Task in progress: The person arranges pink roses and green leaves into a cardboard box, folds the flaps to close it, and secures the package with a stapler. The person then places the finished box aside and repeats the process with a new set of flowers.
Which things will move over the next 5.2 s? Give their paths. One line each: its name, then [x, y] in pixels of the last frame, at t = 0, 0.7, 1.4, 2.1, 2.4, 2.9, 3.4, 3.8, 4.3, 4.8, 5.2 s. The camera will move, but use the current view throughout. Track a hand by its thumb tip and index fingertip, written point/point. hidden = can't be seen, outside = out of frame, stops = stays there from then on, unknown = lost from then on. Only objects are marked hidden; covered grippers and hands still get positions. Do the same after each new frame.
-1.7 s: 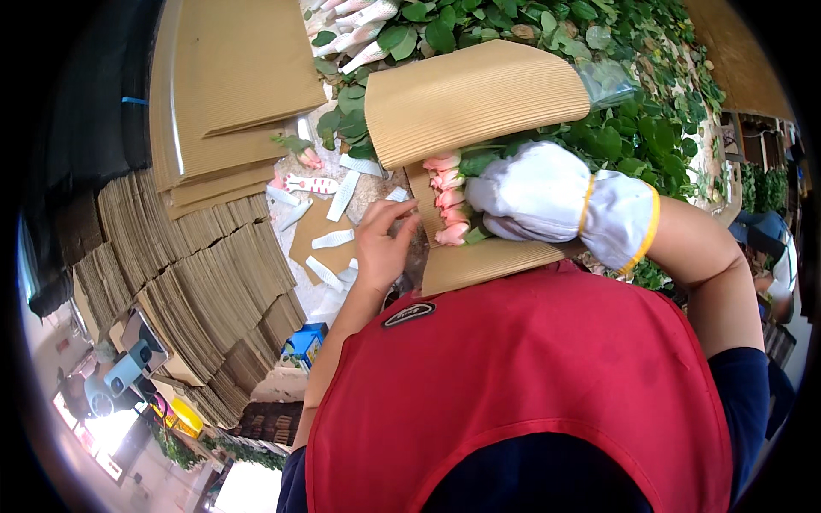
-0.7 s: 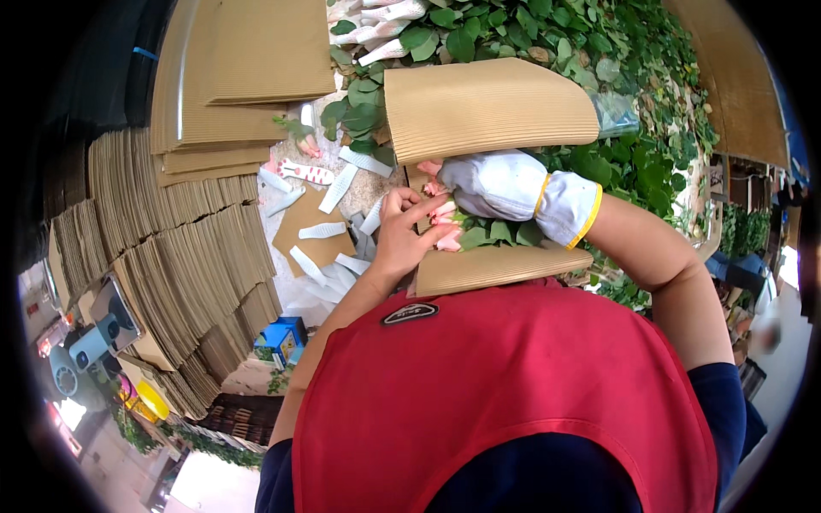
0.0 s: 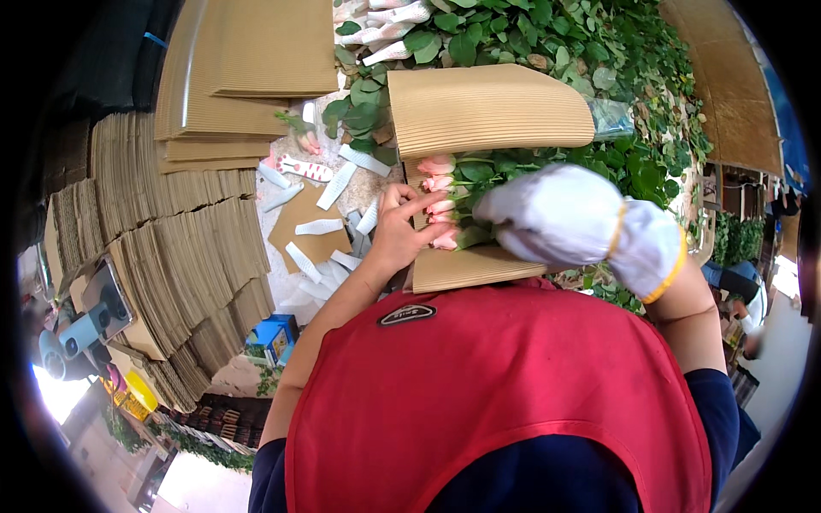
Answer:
large cardboard divider sheet: hidden [511, 248] [495, 220] [484, 229] [494, 238] [504, 233] [492, 236] [492, 243] [509, 201] stops
small cardboard insert: [308, 228] [308, 228] [308, 228] [292, 241] [264, 319] [458, 197] [451, 206] [455, 198] [449, 187] stops
net-capped rose stem: hidden hidden hidden hidden hidden hidden hidden hidden hidden outside [409, 96]
left hand: [445, 230]/[441, 197] [433, 215]/[433, 194] [433, 241]/[443, 227] [456, 249]/[444, 227] [446, 243]/[439, 223] [434, 256]/[431, 239] [419, 276]/[427, 242] [443, 241]/[451, 159] [437, 252]/[450, 240] [441, 234]/[444, 223] [436, 227]/[438, 221]
right hand: [514, 231]/[493, 208] [528, 177]/[526, 173] [482, 220]/[439, 195] [309, 247]/[299, 233] [292, 304]/[297, 286] [475, 200]/[496, 206] [475, 217]/[498, 221] [480, 227]/[495, 209] outside [578, 4]/outside [573, 115]/[574, 105]

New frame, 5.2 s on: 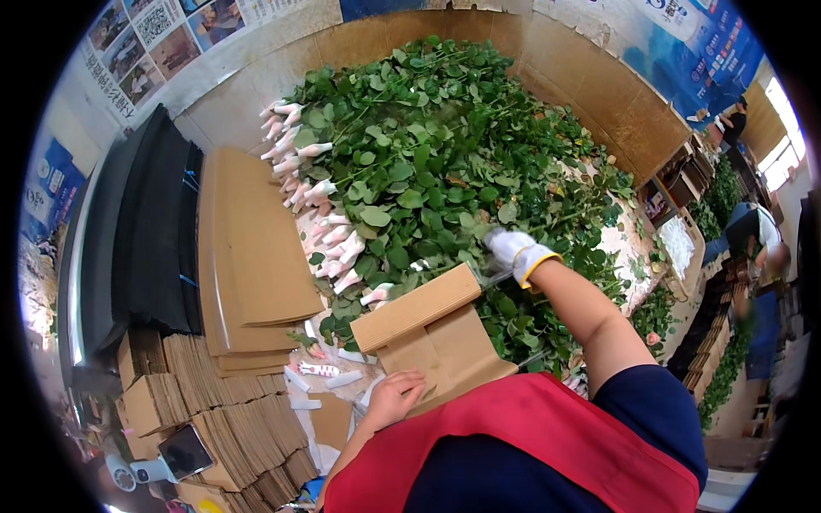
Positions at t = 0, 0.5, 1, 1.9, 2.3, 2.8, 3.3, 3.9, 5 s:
net-capped rose stem: [377, 295] [356, 347] [416, 390] [395, 375] [419, 377] [523, 209] [365, 297] stops
bunch of net-capped roses: hidden hidden hidden hidden hidden hidden hidden [290, 184] [305, 211]
left hand: [421, 387]/[422, 382] [409, 380]/[410, 363] [423, 401]/[422, 376] [407, 369]/[412, 353] [425, 384]/[429, 366] [433, 387]/[432, 364] [433, 394]/[434, 373] [427, 401]/[430, 384] [421, 391]/[425, 378]
right hand: [497, 255]/[494, 246] [579, 269]/[577, 260] [474, 241]/[473, 234] [524, 338]/[517, 316] [547, 339]/[538, 318] [625, 254]/[627, 245] [467, 188]/[449, 165] [428, 129]/[422, 126] [433, 150]/[418, 139]

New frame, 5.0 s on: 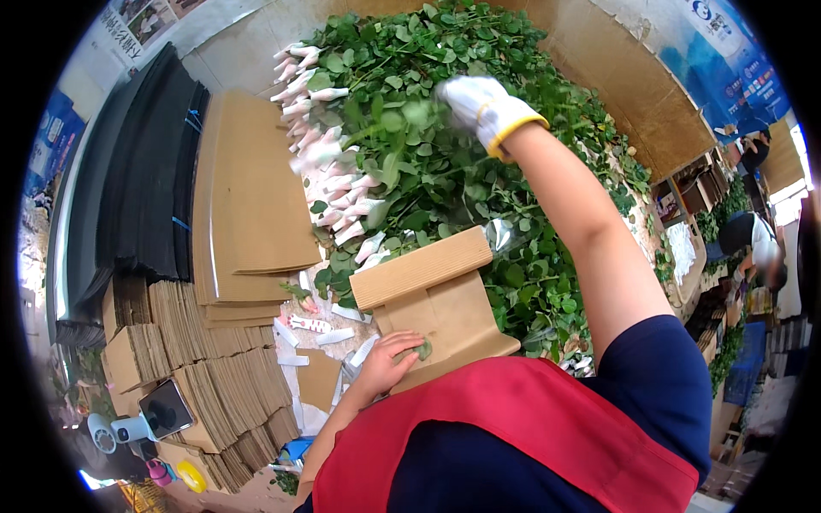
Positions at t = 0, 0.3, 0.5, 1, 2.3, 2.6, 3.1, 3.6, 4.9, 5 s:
bunch of net-capped roses: [317, 154] [371, 189] [382, 191] [437, 114] [440, 359] [445, 320] hidden hidden hidden hidden
pink rose stem: hidden hidden hidden hidden [414, 115] [464, 85] [413, 332] hidden [422, 342] [424, 342]
left hand: [416, 356]/[421, 343] [416, 359]/[422, 347] [413, 358]/[421, 345] outside [427, 368]/[436, 352] [431, 340]/[445, 323] [414, 362]/[419, 346] [422, 377]/[428, 353] stops
right hand: [461, 108]/[446, 94] [455, 153]/[455, 150] [475, 171]/[471, 162] [571, 154]/[569, 149] [512, 142]/[503, 126] [596, 232]/[576, 207] [536, 307]/[519, 297] [386, 90]/[374, 77] [450, 105]/[439, 100] [453, 122]/[448, 117]

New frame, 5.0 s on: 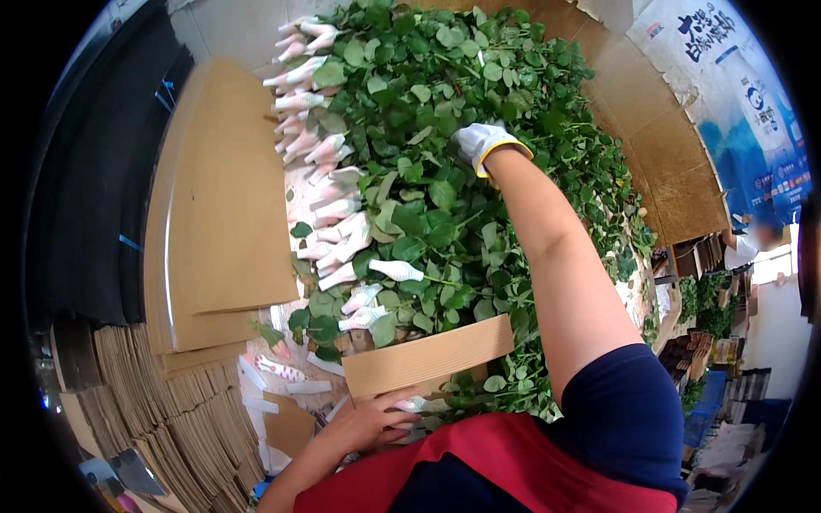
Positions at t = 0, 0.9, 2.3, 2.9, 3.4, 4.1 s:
pink rose stem: [409, 404] [400, 410] hidden [411, 402] [404, 395] [390, 391]
pink rose stem: hidden [407, 54] [389, 367] [395, 367] [396, 370] [387, 370]
pink rose stem: [396, 271] [396, 271] [409, 398] [448, 445] [419, 411] [410, 413]
left hand: [404, 436]/[415, 422] [405, 422]/[398, 382] [403, 406]/[410, 382] [409, 396]/[407, 378] [393, 371]/[383, 367] [336, 422]/[315, 410]
right hand: [471, 151]/[465, 142] [635, 200]/[631, 168] [550, 362]/[525, 350] [466, 435]/[438, 432] [440, 412]/[406, 384] [437, 412]/[404, 388]

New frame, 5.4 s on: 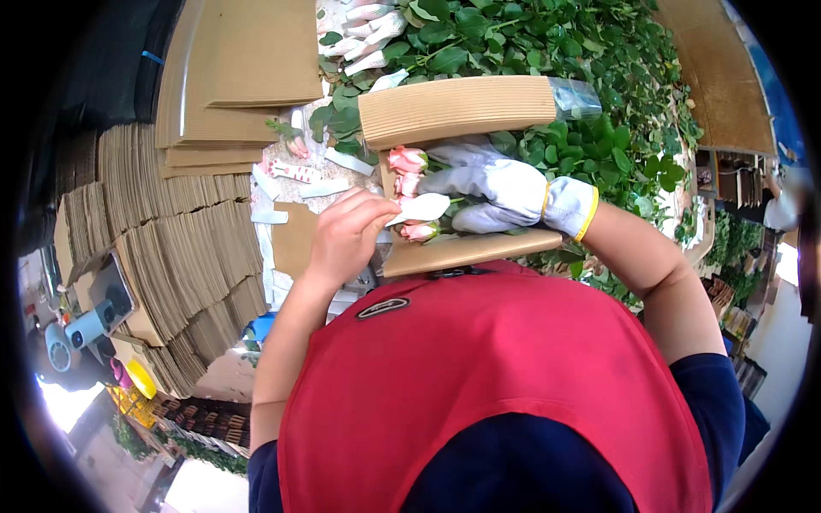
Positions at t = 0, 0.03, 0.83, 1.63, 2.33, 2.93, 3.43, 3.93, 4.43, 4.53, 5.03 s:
pink rose stem: [408, 185] [411, 183] [422, 175] hidden hidden hidden hidden [414, 194] [417, 193] stops
pink rose stem: [408, 160] [408, 158] [413, 156] [424, 163] [420, 163] [417, 162] [409, 160] stops
pink rose stem: [421, 208] [427, 205] [458, 177] [446, 181] [400, 156] [417, 184] [409, 183] [413, 175] stops
left hand: [388, 214]/[392, 211] [393, 211]/[398, 208] [430, 219]/[432, 199] [429, 228]/[434, 204] [414, 202]/[415, 179] [421, 202]/[418, 168] [410, 198]/[405, 162] [406, 243]/[403, 232] [420, 225]/[413, 182] [425, 226]/[418, 187] [423, 222]/[420, 187]
right hand: [461, 217]/[433, 192] [460, 216]/[437, 195] [469, 195]/[466, 192] [467, 188]/[462, 182] [472, 164]/[469, 154] [459, 173]/[453, 154] [444, 195]/[446, 191] [448, 198]/[446, 187] [448, 198]/[447, 189] [452, 202]/[451, 190] [448, 236]/[447, 229]

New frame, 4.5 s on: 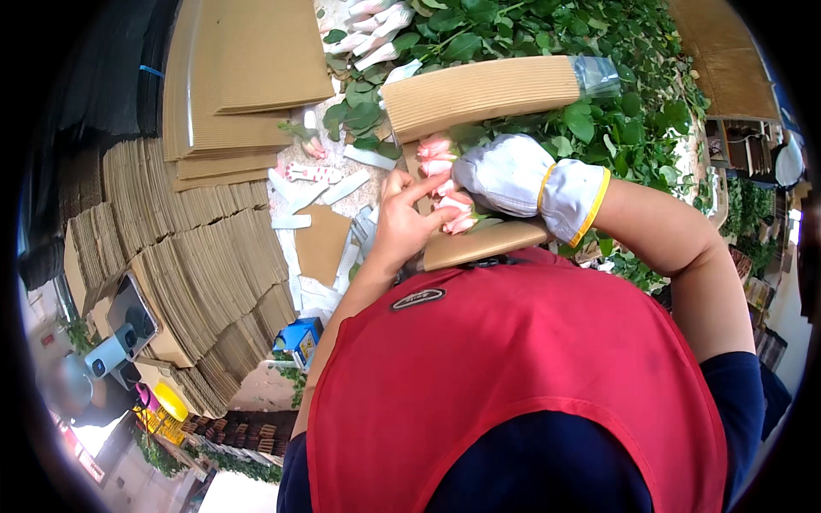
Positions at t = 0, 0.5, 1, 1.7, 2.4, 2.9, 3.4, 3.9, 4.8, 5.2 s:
small cardboard insert: [321, 244] [321, 244] [321, 244] [321, 244] [321, 244] [321, 244] [321, 244] [321, 244] [471, 182] [467, 190]
corrugated cardboard divider sheet: hidden hidden hidden hidden hidden [480, 170] [473, 183] [497, 174] [501, 223] [504, 226]
bunch of net-capped roses: [459, 222] [447, 224] [450, 227] [451, 215] [455, 202] hidden hidden hidden hidden hidden
pink rose stem: [435, 146] [435, 146] [435, 146] [430, 140] [439, 130] hidden hidden hidden hidden hidden
pink rose stem: [437, 165] [442, 164] [442, 164] [437, 155] [451, 143] hidden hidden hidden hidden hidden
left hand: [454, 217]/[443, 178] [451, 213]/[445, 178] [457, 218]/[447, 181] [451, 201]/[438, 167] [458, 191]/[454, 156] [449, 180]/[445, 161] [436, 130]/[433, 134] [431, 120]/[430, 124] [410, 147]/[407, 142] [459, 231]/[455, 154]
right hand: [481, 190]/[478, 179] [480, 225]/[477, 218] [488, 206]/[485, 199] [438, 152]/[440, 142] [588, 263]/[582, 251] [483, 198]/[452, 153] [437, 195]/[421, 173] [308, 194]/[302, 188] [485, 182]/[505, 183] [483, 180]/[498, 179]

